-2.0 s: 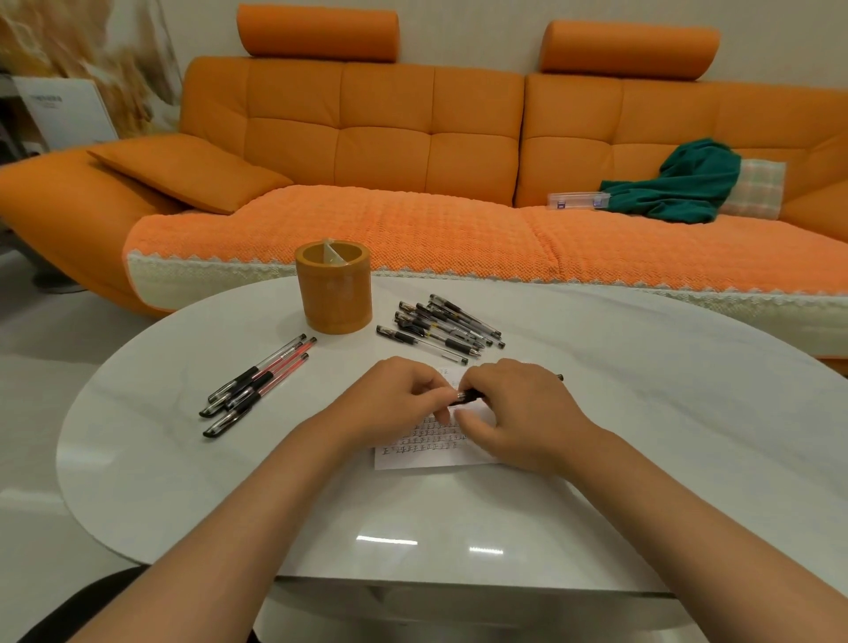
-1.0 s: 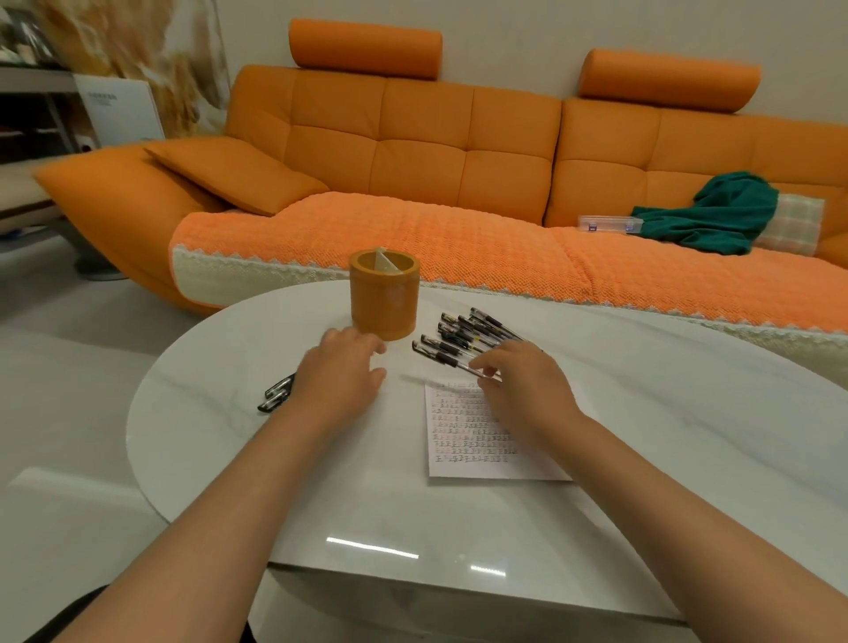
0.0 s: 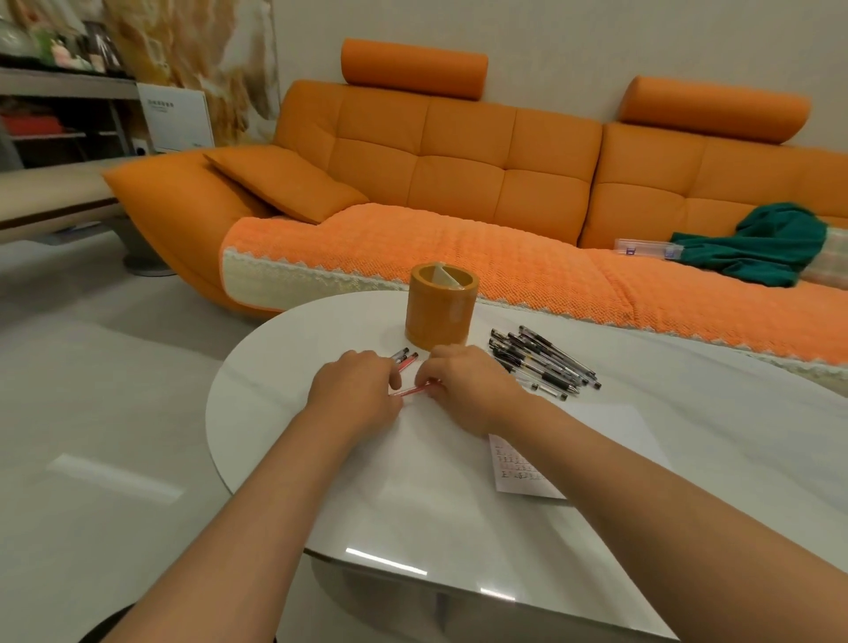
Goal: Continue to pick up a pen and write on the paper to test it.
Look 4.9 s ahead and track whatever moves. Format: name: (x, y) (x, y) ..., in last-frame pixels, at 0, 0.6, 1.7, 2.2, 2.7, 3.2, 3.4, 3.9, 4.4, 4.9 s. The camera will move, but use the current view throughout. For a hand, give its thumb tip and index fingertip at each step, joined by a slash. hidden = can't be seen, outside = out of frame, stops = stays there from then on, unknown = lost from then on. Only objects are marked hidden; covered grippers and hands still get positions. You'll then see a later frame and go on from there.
red gel pen with black grip: (401, 394) (554, 404) (647, 435) (650, 407) (648, 427) (654, 457) (649, 462) (650, 467) stops
left hand: (404, 388)/(401, 377) (527, 401)/(521, 402) (567, 419)/(567, 418) (544, 427)/(541, 421) (570, 454)/(544, 416) (569, 463)/(542, 413) stops
right hand: (426, 383)/(417, 383) (537, 411)/(525, 397) (570, 419)/(558, 416) (610, 396)/(581, 391) (595, 444)/(579, 440) (590, 473)/(601, 474) (584, 473)/(599, 475) (585, 476)/(601, 479) stops

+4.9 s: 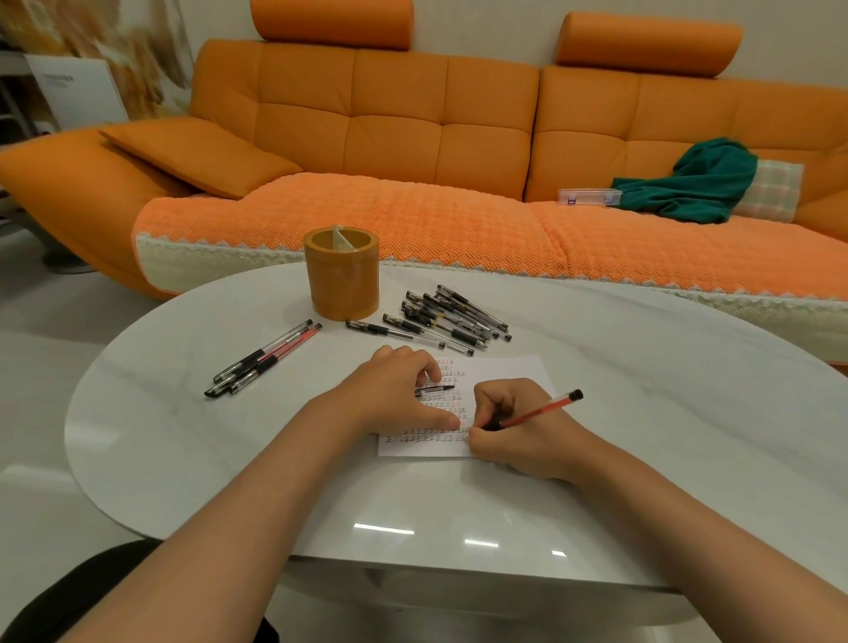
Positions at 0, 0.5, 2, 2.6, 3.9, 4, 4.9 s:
red gel pen with black grip: (526, 415) (522, 386) (502, 391) (471, 382) (395, 342) stops
red gel pen with black grip: (276, 359) (276, 359) (276, 359) (276, 359) (304, 363) (312, 358) (451, 372)
left hand: (462, 418)/(443, 373) (464, 419)/(444, 376) (460, 397)/(458, 409) (432, 361)/(424, 375) (276, 359)/(293, 350) (280, 352)/(292, 343) (422, 369)/(429, 354)
right hand: (472, 435)/(489, 435) (482, 383)/(463, 371) (434, 409)/(498, 414) (466, 384)/(452, 373) (313, 354)/(299, 344) (306, 353)/(300, 350) (443, 373)/(442, 371)

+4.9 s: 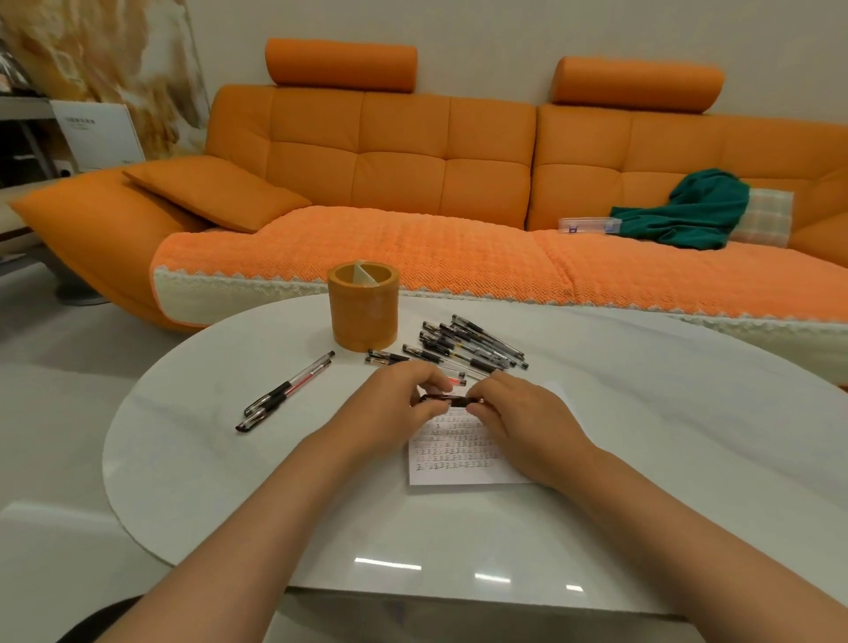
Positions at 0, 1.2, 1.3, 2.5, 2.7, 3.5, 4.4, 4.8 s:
red gel pen with black grip: (477, 402) (544, 419) (543, 419) (537, 418) (550, 414) (559, 442) (562, 447) (562, 449)
left hand: (449, 399)/(455, 384) (485, 408)/(486, 416) (481, 408)/(484, 416) (483, 434)/(469, 408) (483, 435)/(466, 407) (491, 452)/(465, 406) stops
right hand: (469, 403)/(467, 400) (488, 410)/(483, 416) (484, 409)/(480, 415) (496, 411)/(481, 401) (510, 423)/(490, 419) (509, 458)/(522, 459) (509, 463)/(524, 461) (508, 464)/(524, 466)

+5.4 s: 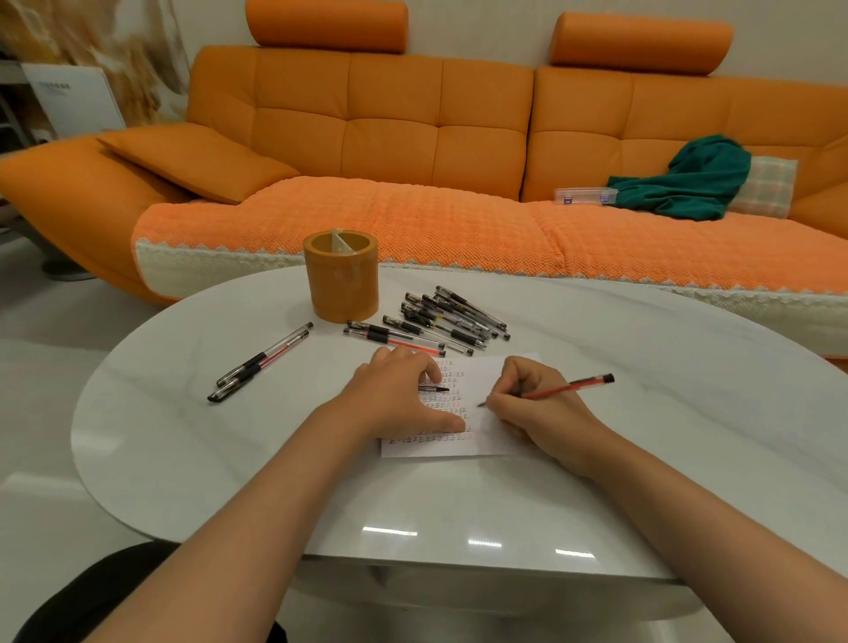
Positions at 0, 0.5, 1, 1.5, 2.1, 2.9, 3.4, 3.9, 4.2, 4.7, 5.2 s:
red gel pen with black grip: (547, 392) (517, 362) (508, 369) (505, 370) (507, 393) (503, 395) (453, 372) (392, 346) (404, 338) stops
red gel pen with black grip: (261, 367) (261, 367) (261, 367) (261, 367) (261, 367) (261, 367) (261, 367) (261, 367) (261, 367) (259, 365) (281, 374)
left hand: (467, 421)/(443, 376) (436, 388)/(433, 368) (426, 358)/(434, 360) (437, 363)/(444, 365) (472, 398)/(469, 418) (467, 398)/(470, 406) (414, 356)/(411, 344) (404, 405)/(396, 363) (397, 404)/(390, 361) (274, 355)/(263, 332) (278, 379)/(270, 378)
right hand: (489, 403)/(501, 403) (507, 358)/(478, 335) (488, 367)/(467, 359) (486, 372)/(463, 365) (436, 413)/(508, 412) (440, 405)/(502, 416) (462, 374)/(447, 364) (396, 345)/(386, 336) (408, 332)/(402, 333) (308, 336)/(285, 327) (287, 376)/(281, 363)

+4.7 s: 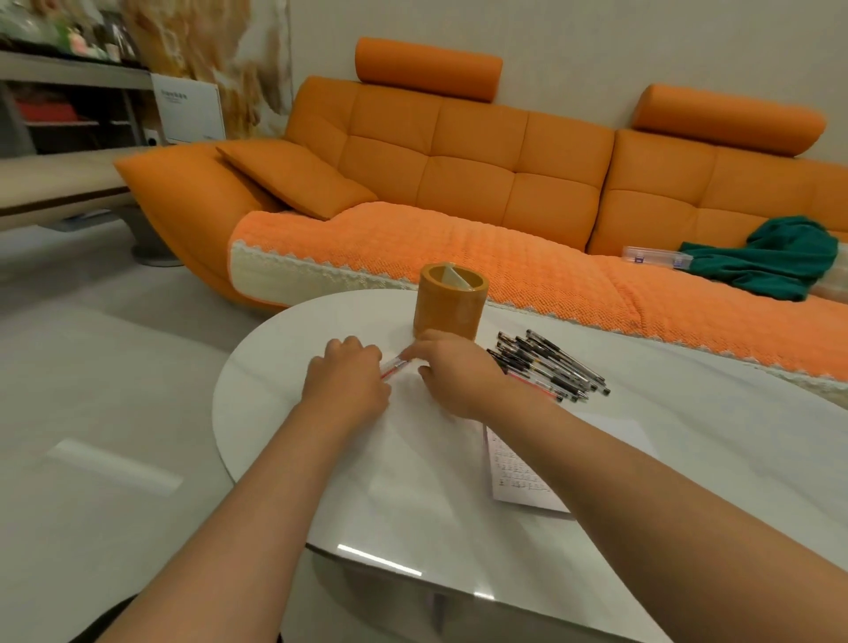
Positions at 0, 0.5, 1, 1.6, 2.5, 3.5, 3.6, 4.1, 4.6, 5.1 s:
red gel pen with black grip: (374, 382) (395, 394) (431, 404) (559, 414) (627, 453) (642, 430) (639, 439) (653, 470) (647, 481) (651, 482)
left hand: (391, 375)/(378, 351) (393, 399)/(382, 396) (397, 388)/(399, 388) (532, 414)/(545, 407) (566, 433)/(561, 435) (563, 463)/(552, 417) (563, 463)/(552, 417) (568, 474)/(550, 418) stops
right hand: (423, 362)/(399, 349) (400, 397)/(394, 384) (442, 392)/(433, 392) (542, 419)/(533, 412) (573, 434)/(560, 431) (600, 434)/(578, 438) (603, 458)/(584, 453) (595, 484)/(608, 487) (589, 487)/(609, 491) (591, 489)/(611, 493)

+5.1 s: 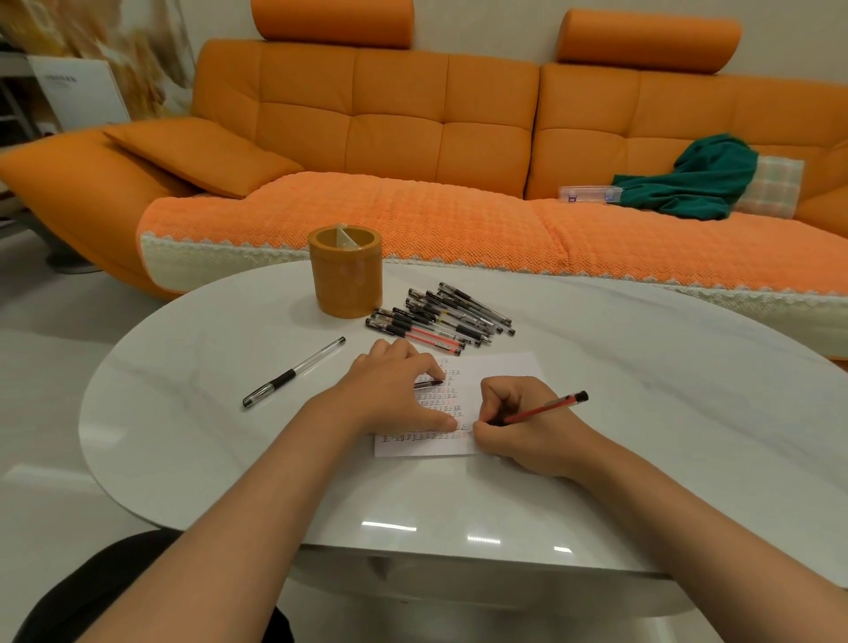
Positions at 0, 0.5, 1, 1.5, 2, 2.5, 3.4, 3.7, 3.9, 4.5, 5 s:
red gel pen with black grip: (530, 412) (530, 410) (533, 407) (514, 395) (508, 369) (501, 379) (456, 372) (431, 356) (407, 341) stops
clear gel pen with black grip: (294, 371) (294, 371) (294, 371) (294, 371) (294, 371) (294, 371) (294, 371) (298, 365) (300, 361) (363, 342) (436, 372)
left hand: (459, 419)/(446, 369) (458, 419)/(446, 369) (459, 420)/(446, 370) (456, 405)/(448, 369) (419, 365)/(424, 368) (445, 369)/(446, 388) (418, 352)/(417, 362) (348, 342)/(352, 323) (317, 354)/(314, 340) (359, 331)/(371, 327) (424, 370)/(435, 349)
right hand: (477, 428)/(494, 429) (477, 428)/(494, 430) (481, 425)/(496, 427) (501, 376)/(471, 350) (482, 356)/(465, 344) (476, 371)/(455, 370) (480, 380)/(462, 370) (454, 360)/(444, 352) (429, 340)/(418, 330) (417, 336)/(405, 322) (482, 370)/(470, 366)

